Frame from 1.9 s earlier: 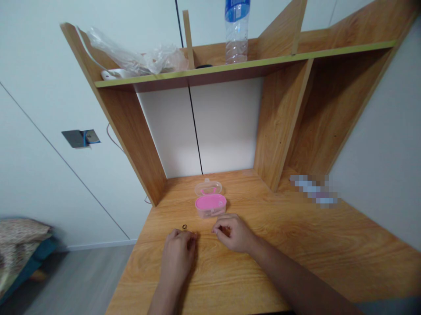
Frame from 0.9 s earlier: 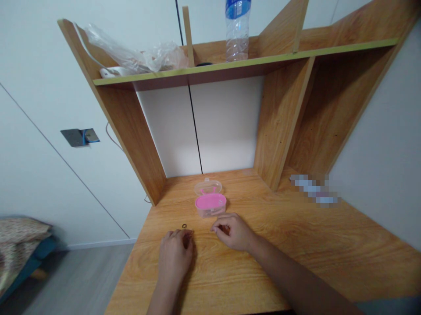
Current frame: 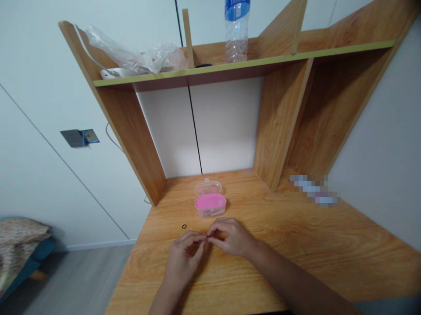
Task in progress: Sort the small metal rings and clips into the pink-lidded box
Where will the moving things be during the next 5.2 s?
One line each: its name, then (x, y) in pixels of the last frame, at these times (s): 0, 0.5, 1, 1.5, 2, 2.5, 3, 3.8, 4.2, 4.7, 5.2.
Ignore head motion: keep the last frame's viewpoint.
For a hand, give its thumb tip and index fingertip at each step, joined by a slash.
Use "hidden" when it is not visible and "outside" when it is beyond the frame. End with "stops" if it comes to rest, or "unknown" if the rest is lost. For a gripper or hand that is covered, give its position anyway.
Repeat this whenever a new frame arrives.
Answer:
small silver ring: (206, 237) (198, 231) (206, 232) (201, 237) (201, 236) (200, 230) (203, 237) (203, 233) (191, 232) (191, 232) hidden
small silver clip: (211, 227) (210, 227) (209, 230) (211, 228) (212, 228) hidden hidden (247, 265) (236, 249) (224, 231) (213, 214)
left hand: (204, 241)/(209, 241) (198, 234)/(199, 229) (203, 238)/(208, 234) (203, 239)/(201, 239) (200, 237)/(199, 238) (198, 237)/(203, 230) (206, 241)/(205, 237) (201, 237)/(203, 235) outside (248, 282)/(256, 281) (213, 214)/(212, 217)
right hand: (209, 239)/(208, 238) (211, 228)/(207, 226) (208, 235)/(209, 232) (209, 230)/(213, 227) (211, 229)/(215, 227) (213, 231)/(208, 226) (207, 236)/(204, 233) (211, 229)/(206, 230) (216, 224)/(215, 227) (216, 217)/(214, 220) (216, 222)/(215, 215)

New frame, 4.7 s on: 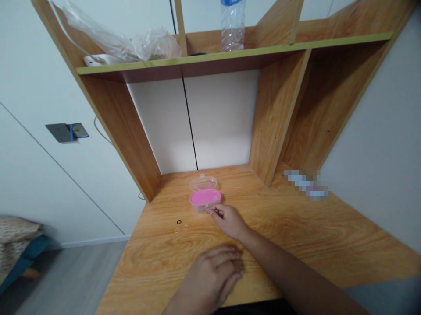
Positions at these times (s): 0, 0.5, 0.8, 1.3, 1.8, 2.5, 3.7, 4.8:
small silver clip: (218, 225) (207, 209) (207, 213) (211, 215) (208, 208) (208, 208) (207, 211) (206, 211)
left hand: (241, 274)/(248, 273) (207, 209)/(207, 213) (206, 212)/(206, 215) (211, 220)/(214, 220) (206, 213)/(208, 211) (205, 212)/(206, 207) (206, 215)/(210, 205) (206, 213)/(209, 210)
right hand: (211, 212)/(208, 215) (210, 217)/(209, 210) (207, 217)/(206, 211) (211, 213)/(207, 208) (211, 209)/(211, 204) (213, 207)/(209, 206) (210, 212)/(205, 211) (210, 211)/(206, 213)

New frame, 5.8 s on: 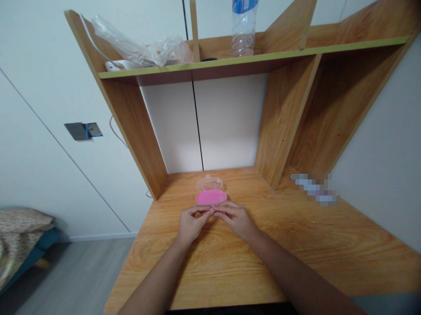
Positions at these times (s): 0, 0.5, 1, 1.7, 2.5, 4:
left hand: (213, 211)/(213, 209) (214, 212)/(213, 212) (215, 212)/(215, 213) (215, 211)/(215, 214) (204, 208)/(206, 199) (187, 218)/(187, 220)
right hand: (216, 214)/(211, 208) (217, 214)/(211, 209) (216, 214)/(211, 210) (216, 213)/(212, 209) (219, 199)/(219, 198) (227, 202)/(223, 194)

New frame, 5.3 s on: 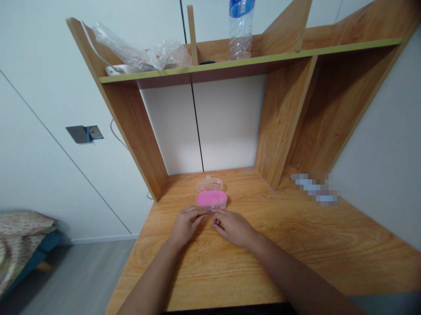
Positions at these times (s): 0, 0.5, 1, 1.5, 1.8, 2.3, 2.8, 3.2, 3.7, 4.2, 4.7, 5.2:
small black ring: (209, 213) (212, 216) (214, 217) (212, 217) (212, 220) (212, 223) (211, 217) (212, 216) (210, 218) (210, 213) (210, 215) (210, 217)
left hand: (205, 215)/(209, 214) (210, 220)/(213, 219) (212, 221)/(214, 220) (211, 220)/(213, 215) (212, 224)/(210, 222) (212, 225)/(213, 225) (210, 220)/(213, 215) (210, 219)/(208, 217) (209, 220)/(206, 218) (207, 216)/(211, 212) (210, 218)/(214, 211) (212, 222)/(215, 212)
right hand: (216, 225)/(214, 226) (218, 215)/(210, 215) (219, 216)/(211, 216) (217, 215)/(210, 212) (214, 220)/(207, 214) (213, 223)/(205, 221) (215, 217)/(209, 214) (215, 217)/(211, 214) (214, 219)/(216, 216) (215, 215)/(209, 211) (215, 216)/(208, 214) (213, 219)/(208, 218)

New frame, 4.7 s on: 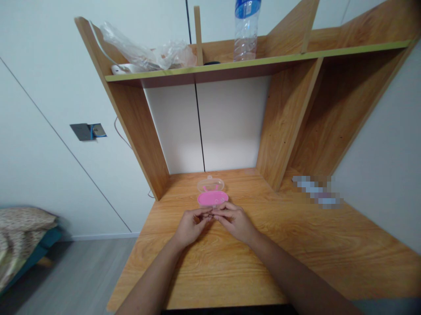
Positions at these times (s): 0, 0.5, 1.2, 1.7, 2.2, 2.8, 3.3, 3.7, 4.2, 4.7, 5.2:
small black ring: (212, 214) (212, 217) (212, 218) (213, 217) (207, 209) (201, 204) (205, 206) (208, 206) (203, 205) (204, 205) (207, 207)
left hand: (212, 218)/(216, 211) (214, 222)/(217, 212) (215, 220)/(216, 220) (214, 218)/(215, 217) (206, 211)/(207, 213) (200, 205)/(202, 206) (200, 206)/(205, 204) (205, 211)/(210, 205) (202, 209)/(205, 202) (203, 211)/(205, 206) (204, 213)/(209, 207)
right hand: (216, 216)/(210, 213) (214, 218)/(210, 218) (215, 219)/(212, 218) (215, 218)/(212, 217) (220, 210)/(218, 206) (221, 210)/(218, 194) stops

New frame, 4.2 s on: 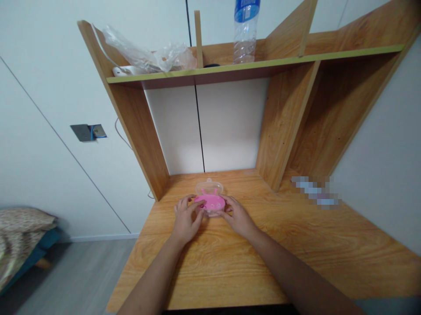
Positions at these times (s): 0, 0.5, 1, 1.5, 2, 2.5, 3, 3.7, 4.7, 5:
small silver ring: hidden hidden hidden hidden hidden hidden hidden (193, 227) (213, 220) (213, 218)
left hand: (202, 210)/(205, 203) (203, 212)/(205, 206) (204, 214)/(209, 207) (200, 211)/(204, 205) (189, 218)/(193, 208) (193, 228)/(192, 227) (186, 228)/(186, 228) (192, 230)/(191, 230) (214, 221)/(211, 220) (213, 220)/(216, 217)
right hand: (221, 212)/(218, 196) (220, 212)/(218, 196) (220, 211)/(218, 196) (222, 210)/(220, 195) (224, 208)/(221, 194) (224, 210)/(221, 193) (225, 209)/(223, 192) (230, 202)/(227, 191) (215, 224)/(210, 221) (215, 220)/(213, 218)

